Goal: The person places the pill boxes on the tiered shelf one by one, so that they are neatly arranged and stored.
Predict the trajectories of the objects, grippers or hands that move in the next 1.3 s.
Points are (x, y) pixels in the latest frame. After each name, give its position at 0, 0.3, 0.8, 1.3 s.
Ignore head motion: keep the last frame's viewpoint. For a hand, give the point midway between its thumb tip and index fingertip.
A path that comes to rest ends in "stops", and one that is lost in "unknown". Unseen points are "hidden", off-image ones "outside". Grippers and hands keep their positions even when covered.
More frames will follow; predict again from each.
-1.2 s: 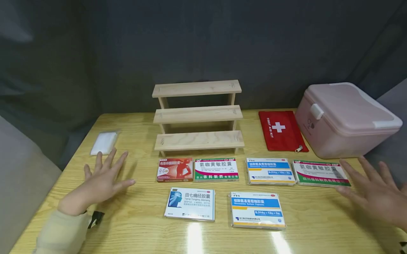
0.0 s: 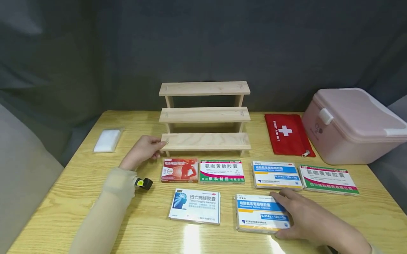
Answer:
blue, white and yellow pill box: (263, 212) (263, 212) (265, 216) (267, 184)
right hand: (275, 213) (275, 212) (276, 215) (280, 185)

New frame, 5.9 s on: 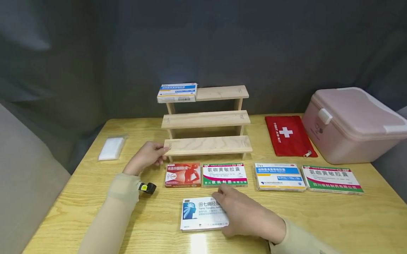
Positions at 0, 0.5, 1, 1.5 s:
white pill box with blue head picture: (206, 213) (231, 174) (239, 120) (235, 97)
right hand: (223, 210) (247, 177) (257, 125) (251, 100)

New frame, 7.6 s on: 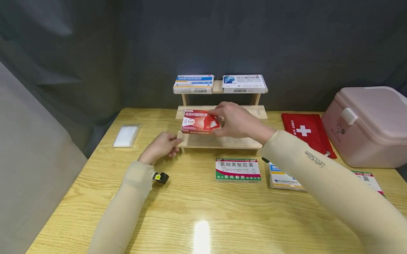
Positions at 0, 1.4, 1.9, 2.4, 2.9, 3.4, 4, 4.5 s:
red pill box: (201, 121) (193, 112) stops
right hand: (216, 124) (206, 113) (206, 113) (211, 114) (234, 133) (251, 159) (252, 171) (252, 171)

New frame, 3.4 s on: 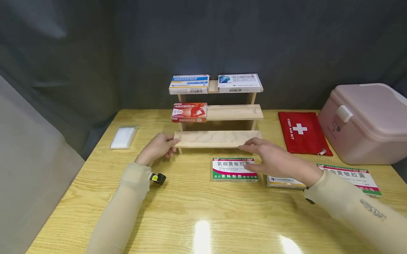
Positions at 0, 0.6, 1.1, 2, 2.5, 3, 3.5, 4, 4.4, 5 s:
white, green and magenta pill box: (235, 169) (234, 170) (234, 169) (235, 170) (246, 128) (246, 111) (243, 110) stops
right hand: (247, 158) (249, 170) (249, 170) (250, 169) (263, 131) (263, 115) (258, 114) (256, 114) (257, 115) (286, 145)

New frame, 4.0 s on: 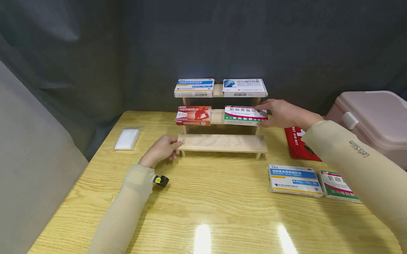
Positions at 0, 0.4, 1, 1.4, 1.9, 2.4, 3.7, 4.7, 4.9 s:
blue, white and yellow pill box: (296, 180) (296, 180) (296, 180) (296, 180) (296, 180) (296, 179) (269, 169) (203, 146) (200, 144)
right hand: (261, 118) (261, 119) (291, 151) (296, 174) (296, 180) (298, 182) (277, 171) (212, 147) (209, 144)

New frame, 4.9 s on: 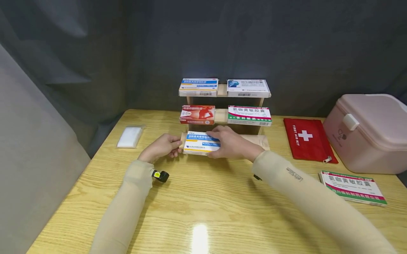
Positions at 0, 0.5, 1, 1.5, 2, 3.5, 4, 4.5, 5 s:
white, green and magenta pill box: (352, 188) (352, 188) (352, 188) (352, 188) (352, 188) (347, 183) (320, 167) (278, 148) (255, 142)
right hand: (213, 143) (211, 141) (212, 141) (240, 152) (312, 167) (350, 187) (327, 171) (287, 151) (266, 145)

